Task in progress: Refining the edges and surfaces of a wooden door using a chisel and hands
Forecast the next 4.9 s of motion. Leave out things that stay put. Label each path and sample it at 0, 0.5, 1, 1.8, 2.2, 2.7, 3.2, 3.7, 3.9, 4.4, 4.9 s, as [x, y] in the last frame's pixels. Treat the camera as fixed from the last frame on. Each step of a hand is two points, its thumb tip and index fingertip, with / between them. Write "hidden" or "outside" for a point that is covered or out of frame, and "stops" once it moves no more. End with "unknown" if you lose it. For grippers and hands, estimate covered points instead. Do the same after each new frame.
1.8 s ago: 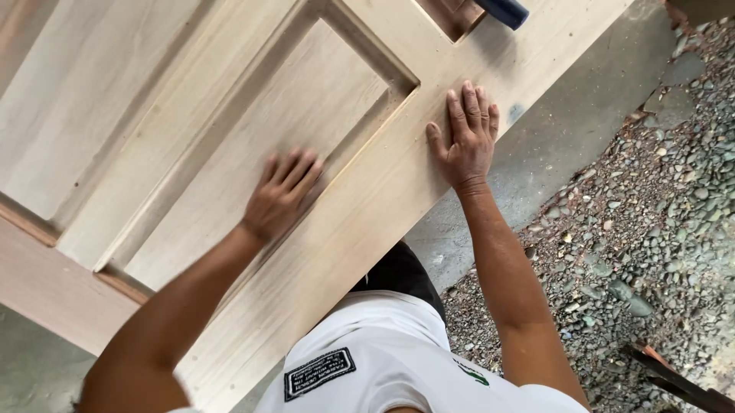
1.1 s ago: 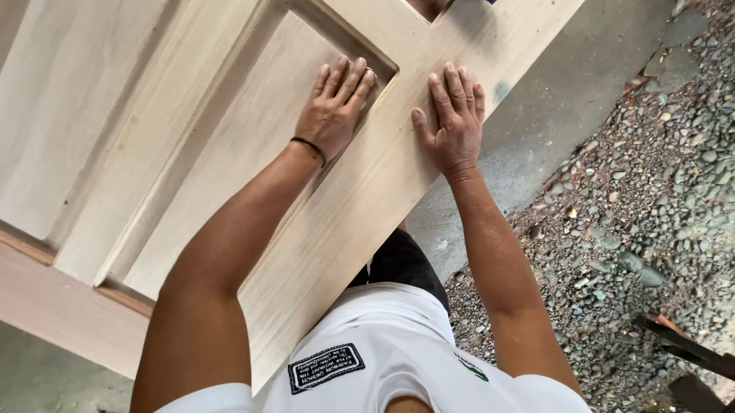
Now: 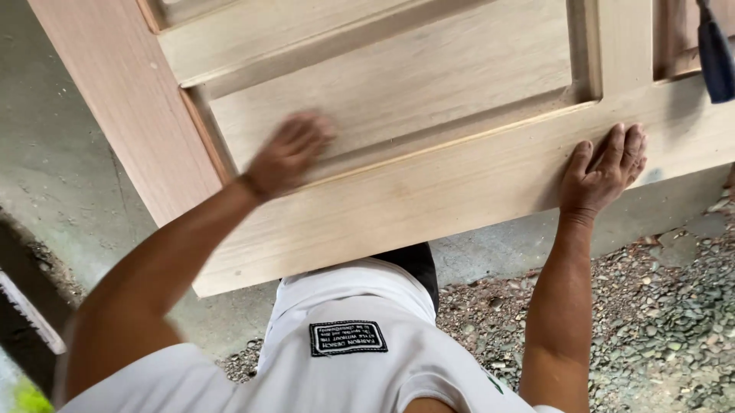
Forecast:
small folded piece of reddish-brown sandpaper: hidden [252, 135] hidden hidden hidden hidden [311, 174] hidden hidden hidden hidden
left hand: [318, 148]/[335, 135] [225, 157]/[246, 135] [246, 135]/[252, 116] [335, 93]/[347, 70] [507, 51]/[534, 33] [308, 170]/[315, 152] [290, 176]/[312, 165] [530, 94]/[566, 84] [394, 144]/[419, 132] [534, 66]/[575, 55] [482, 39]/[505, 24]

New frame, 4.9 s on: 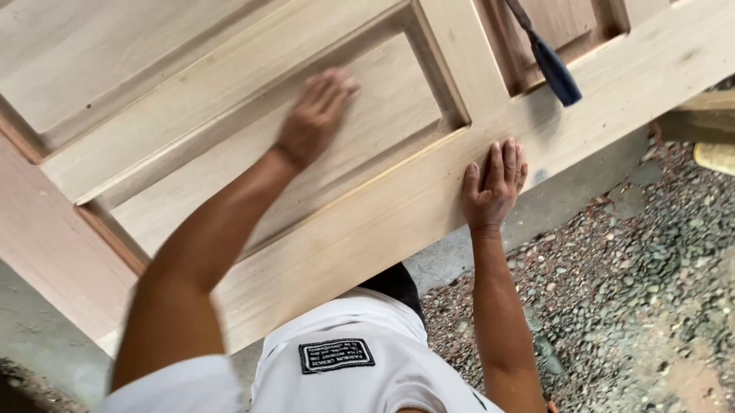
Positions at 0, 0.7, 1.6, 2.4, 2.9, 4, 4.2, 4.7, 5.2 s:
small folded piece of reddish-brown sandpaper: hidden hidden [109, 203] hidden hidden hidden [228, 127] [184, 148] [138, 169]
left hand: [344, 103]/[357, 88] [147, 207]/[143, 187] [88, 207]/[113, 208] [223, 140]/[219, 146] [363, 64]/[359, 68] [348, 65]/[350, 68] [229, 132]/[224, 141] [200, 146]/[207, 160] [72, 186]/[76, 191]

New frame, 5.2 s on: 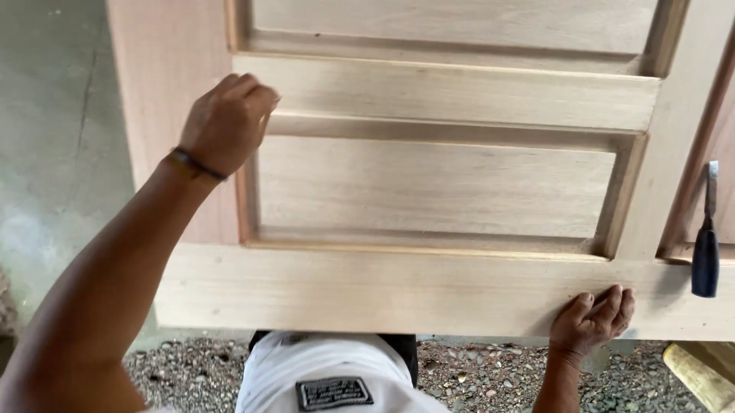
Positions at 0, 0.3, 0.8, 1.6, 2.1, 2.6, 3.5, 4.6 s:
small folded piece of reddish-brown sandpaper: [324, 123] [293, 118] hidden hidden [635, 137] hidden hidden [514, 240]
left hand: [265, 102]/[266, 110] [287, 119]/[294, 117] [497, 145]/[500, 146] [587, 134]/[577, 147] [631, 135]/[630, 139] [641, 138]/[639, 143] [629, 233]/[624, 230] [513, 235]/[511, 237]
right hand: [590, 298]/[620, 287] [592, 294]/[618, 284] [597, 288]/[624, 281] [603, 281]/[633, 273] [605, 289]/[635, 281] [604, 291]/[634, 282] [598, 287]/[629, 279] [603, 292]/[634, 285]

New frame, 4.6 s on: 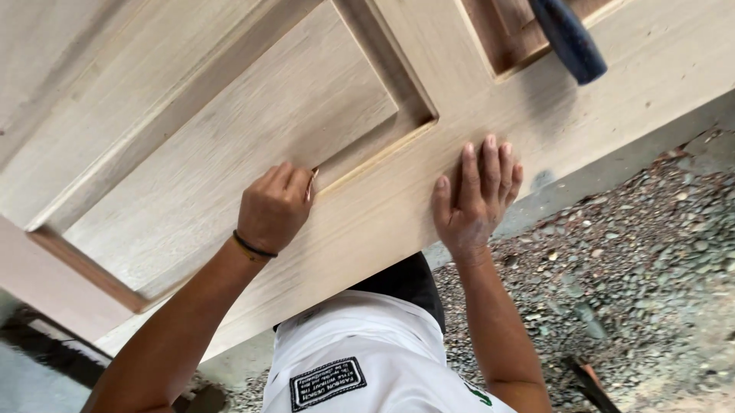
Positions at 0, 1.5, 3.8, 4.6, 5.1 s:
small folded piece of reddish-brown sandpaper: [311, 184] hidden hidden [231, 247] [218, 244]
left hand: [307, 179]/[302, 185] [323, 186]/[320, 184] unknown
right hand: [439, 176]/[468, 145] [448, 184]/[465, 159] [446, 180]/[465, 155] [441, 184]/[453, 158] [434, 191]/[440, 166]

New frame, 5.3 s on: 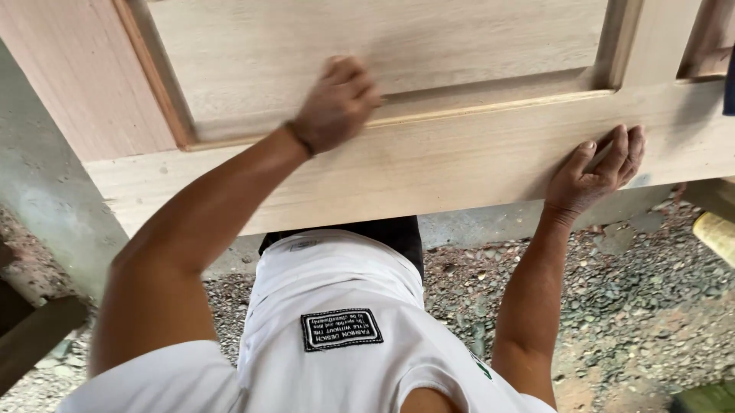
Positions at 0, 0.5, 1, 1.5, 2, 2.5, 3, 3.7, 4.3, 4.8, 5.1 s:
small folded piece of reddish-brown sandpaper: [381, 92] [433, 68] [403, 125] [414, 110] [308, 128] [255, 130] [226, 134] [188, 139] [201, 134] [196, 125] [150, 10]
left hand: [382, 92]/[368, 99] [435, 79]/[433, 78] [416, 135]/[417, 125] [248, 195]/[213, 200] [232, 193]/[200, 203] [242, 187]/[205, 174] [225, 151]/[197, 144] [188, 168]/[151, 157] [173, 160]/[166, 154] [164, 167]/[164, 161] [177, 164]/[167, 157]
right hand: [596, 142]/[622, 123] [488, 140]/[499, 110] [423, 146]/[397, 122] [416, 101]/[422, 103] [299, 124]/[315, 124] [256, 126]/[257, 127] [249, 122]/[246, 130] [197, 128]/[191, 143] [209, 123]/[195, 127] [190, 92]/[180, 94] [155, 13]/[147, 12]

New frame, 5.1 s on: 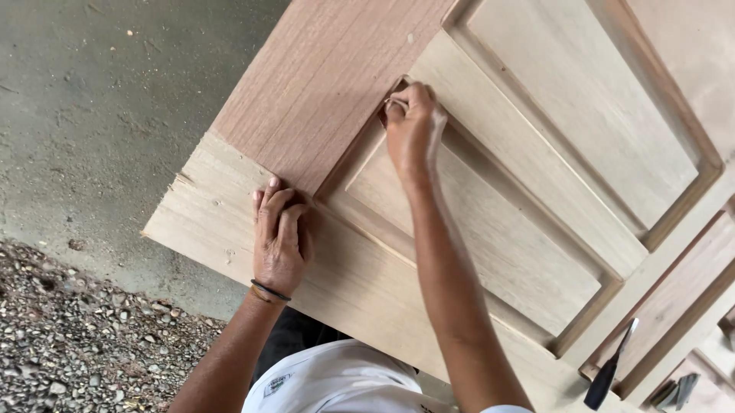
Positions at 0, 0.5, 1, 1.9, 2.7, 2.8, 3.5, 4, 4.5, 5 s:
small folded piece of reddish-brown sandpaper: [390, 108] [431, 126] [489, 174] [403, 104] [447, 138] [457, 147] [517, 201] [552, 232] [544, 230] [537, 228]
left hand: [305, 217]/[305, 206] [345, 201]/[350, 174] [368, 187]/[367, 158] [364, 191]/[353, 174] [348, 179]/[357, 168] [349, 179]/[356, 168] [347, 177]/[353, 167] [343, 184]/[357, 178] [417, 172]/[412, 141] [503, 210]/[498, 175]
right hand: [389, 110]/[389, 108] [435, 117]/[435, 118] [482, 168]/[488, 163] [401, 105]/[414, 108] [448, 124]/[448, 124] [421, 99]/[422, 100] [444, 123]/[451, 125] [546, 221]/[549, 222] [493, 178]/[497, 183] [550, 224]/[547, 225]

